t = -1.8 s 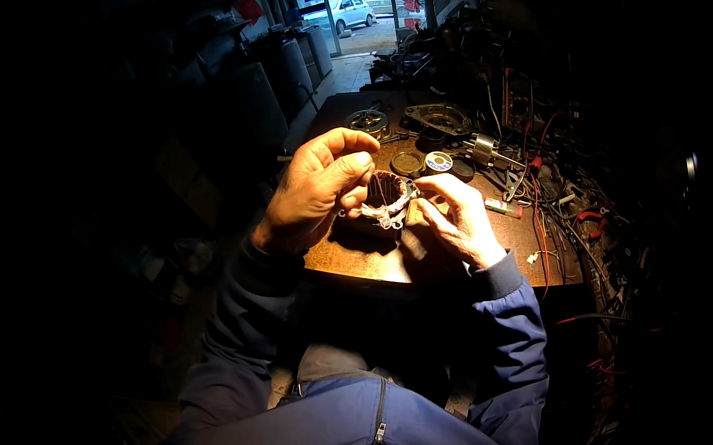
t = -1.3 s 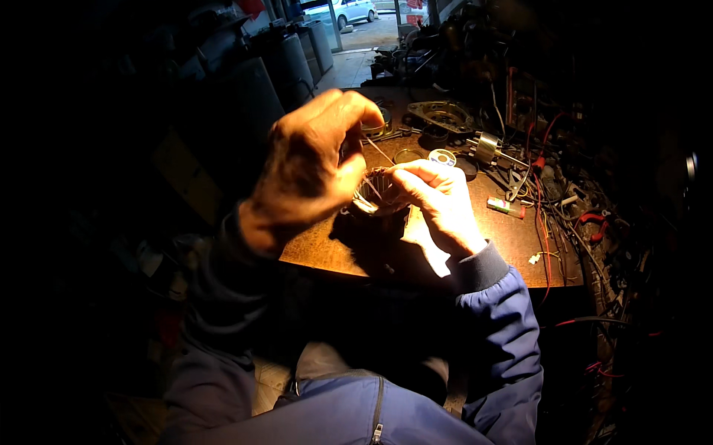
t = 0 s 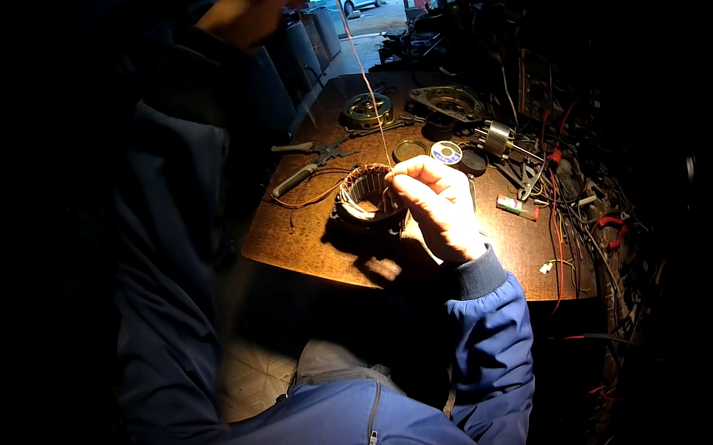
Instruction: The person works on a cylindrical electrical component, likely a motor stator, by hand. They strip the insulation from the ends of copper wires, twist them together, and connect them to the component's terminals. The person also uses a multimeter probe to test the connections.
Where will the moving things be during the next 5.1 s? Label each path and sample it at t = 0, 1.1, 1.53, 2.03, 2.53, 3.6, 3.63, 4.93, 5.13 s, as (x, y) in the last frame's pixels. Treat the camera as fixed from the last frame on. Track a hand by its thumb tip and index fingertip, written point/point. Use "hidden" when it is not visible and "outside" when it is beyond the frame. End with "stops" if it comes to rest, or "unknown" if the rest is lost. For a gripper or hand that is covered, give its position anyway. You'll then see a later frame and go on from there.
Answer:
motor stator with copper windings: (369, 200) (377, 199) (380, 199) (380, 197) (383, 199) (376, 198) stops
thin pale binding string: (368, 85) (396, 195) (398, 213) (387, 226) (348, 217) (363, 189) (364, 190) (379, 253) (361, 239)
left hand: outside (383, 218)/(383, 203) (381, 220)/(381, 204) (383, 221)/(380, 206) (385, 229)/(374, 208) (346, 190)/(353, 214) (345, 190)/(353, 213) (372, 267)/(374, 280) (347, 241)/(351, 254)
right hand: (395, 178)/(388, 177) (417, 187)/(406, 183) (424, 225)/(416, 216) (384, 253)/(384, 237) (296, 233)/(292, 206) (404, 219)/(403, 176) (402, 223)/(402, 177) stops

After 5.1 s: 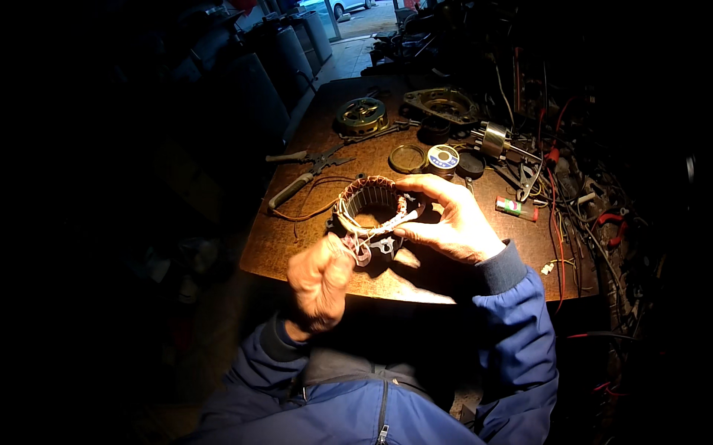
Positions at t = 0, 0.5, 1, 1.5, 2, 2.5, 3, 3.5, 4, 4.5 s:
motor stator with copper windings: (373, 211) (377, 212) (363, 212) (332, 214) (332, 214) (372, 208) (400, 214) (398, 216) stops
thin pale binding string: (360, 251) (372, 218) (346, 209) (283, 154) (312, 172) (378, 201) (405, 203) (407, 202) (380, 225) (420, 249)
left hand: (346, 255)/(350, 267) (349, 208)/(343, 207) (317, 207)/(324, 198) (244, 138)/(263, 128) (299, 179)/(304, 172) (352, 239)/(348, 191) (390, 271)/(386, 255) (384, 195)/(393, 165) (335, 236)/(341, 235) (344, 277)/(345, 245)
right hand: (398, 233)/(398, 187) (397, 230)/(398, 184) (402, 231)/(402, 184) (374, 221)/(369, 211) (399, 207)/(398, 204) (417, 206)/(417, 204) (457, 171)/(455, 173) (437, 198)/(436, 193) (432, 221)/(428, 212) (428, 258)/(428, 249)

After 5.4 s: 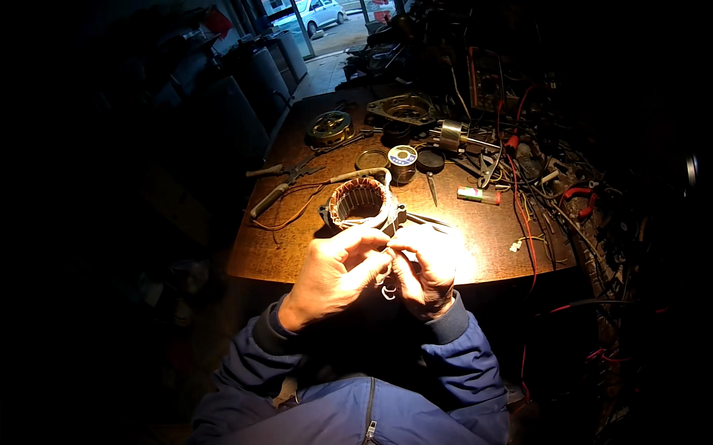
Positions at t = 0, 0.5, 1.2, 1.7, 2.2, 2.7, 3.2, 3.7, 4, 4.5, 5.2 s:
thin pale binding string: (389, 273) (362, 259) (370, 276) (359, 266) (398, 247) (366, 301) (384, 305) (405, 295) (402, 299) (398, 293) (385, 297)
left hand: (384, 263)/(389, 241) (324, 265)/(329, 261) (347, 272)/(349, 267) (284, 238)/(283, 239) (360, 304)/(368, 290) (345, 301)/(348, 294) (355, 305)/(353, 300) (364, 327)/(366, 317) (360, 318)/(359, 312) (370, 315)/(370, 307) (373, 320)/(375, 312)
right hand: (391, 251)/(392, 241) (388, 265)/(393, 261) (389, 288)/(393, 285) (405, 288)/(413, 290) (368, 318)/(381, 273) (382, 308)/(390, 301) (407, 323)/(418, 313) (367, 335)/(379, 301) (380, 321)/(379, 320) (380, 321)/(380, 312) (382, 369)/(411, 324)

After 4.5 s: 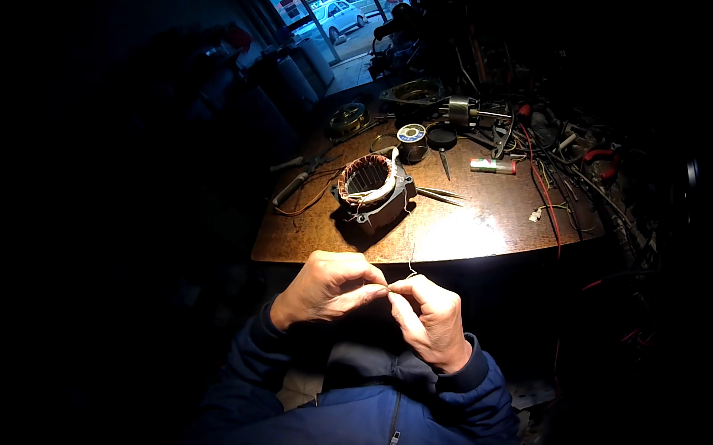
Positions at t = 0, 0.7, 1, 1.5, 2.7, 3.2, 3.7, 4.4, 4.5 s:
thin pale binding string: (411, 269) (398, 274) (396, 265) (386, 281) (389, 278) (395, 265) (391, 260) (399, 257) (403, 259)
left hand: (382, 292)/(381, 284) (386, 299)/(387, 290) (374, 294)/(374, 286) (369, 277)/(367, 270) (375, 282)/(376, 270) (386, 267)/(384, 263) (379, 258)/(374, 258) (385, 258)/(383, 255) (387, 260)/(385, 255)
right hand: (392, 299)/(392, 290) (377, 340)/(404, 286) (371, 297)/(375, 282) (396, 290)/(398, 285) (390, 284)/(388, 279) (411, 277)/(415, 279) (402, 273)/(405, 271) unknown

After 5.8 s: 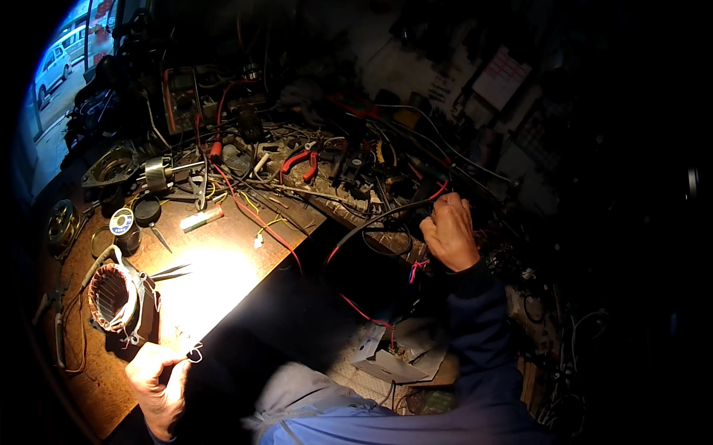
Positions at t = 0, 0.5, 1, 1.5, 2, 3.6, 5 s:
thin pale binding string: (194, 352) (194, 351) (198, 347) (185, 282) (185, 282) hidden (218, 381)
red and black test lead cable: (385, 215) (385, 215) (382, 218) (388, 211) (421, 199) (325, 276) (325, 276)
left hand: (186, 360)/(181, 358) (185, 360)/(180, 355) (190, 357)/(186, 353) (345, 273)/(349, 253) (410, 228)/(410, 188) (275, 304)/(268, 290) (154, 393)/(146, 371)
right hand: (429, 221)/(436, 218) (424, 226)/(434, 228) (421, 224)/(431, 226) (427, 223)/(432, 220) (419, 220)/(428, 229) (478, 113)/(484, 110) (222, 390)/(216, 387)

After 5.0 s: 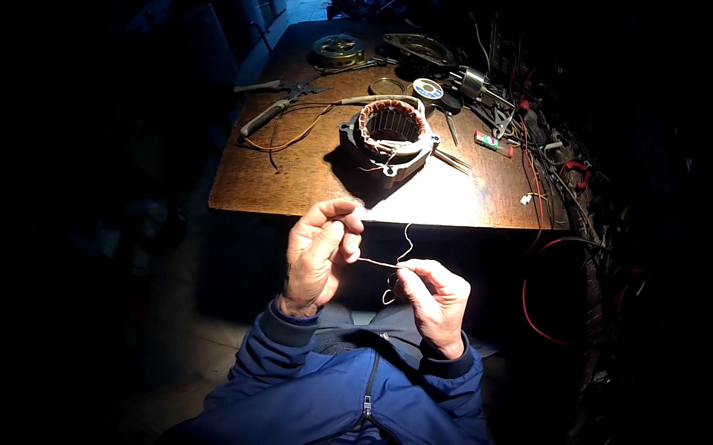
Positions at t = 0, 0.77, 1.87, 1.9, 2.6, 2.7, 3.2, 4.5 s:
thin pale binding string: (392, 265) (399, 238) (398, 251) (397, 251) (392, 249) (393, 245) (399, 243) (412, 183)
left hand: (338, 223)/(350, 203) (378, 258)/(382, 220) (376, 252)/(380, 244) (376, 250)/(379, 240) (391, 263)/(392, 258) (389, 264)/(391, 257) (388, 280)/(394, 272) (359, 171)/(363, 153)
right hand: (398, 274)/(396, 267) (392, 266)/(398, 256) (419, 266)/(421, 258) (417, 266)/(419, 258) (413, 269)/(417, 256) (412, 270)/(421, 248) (392, 282)/(393, 271) (433, 199)/(445, 195)

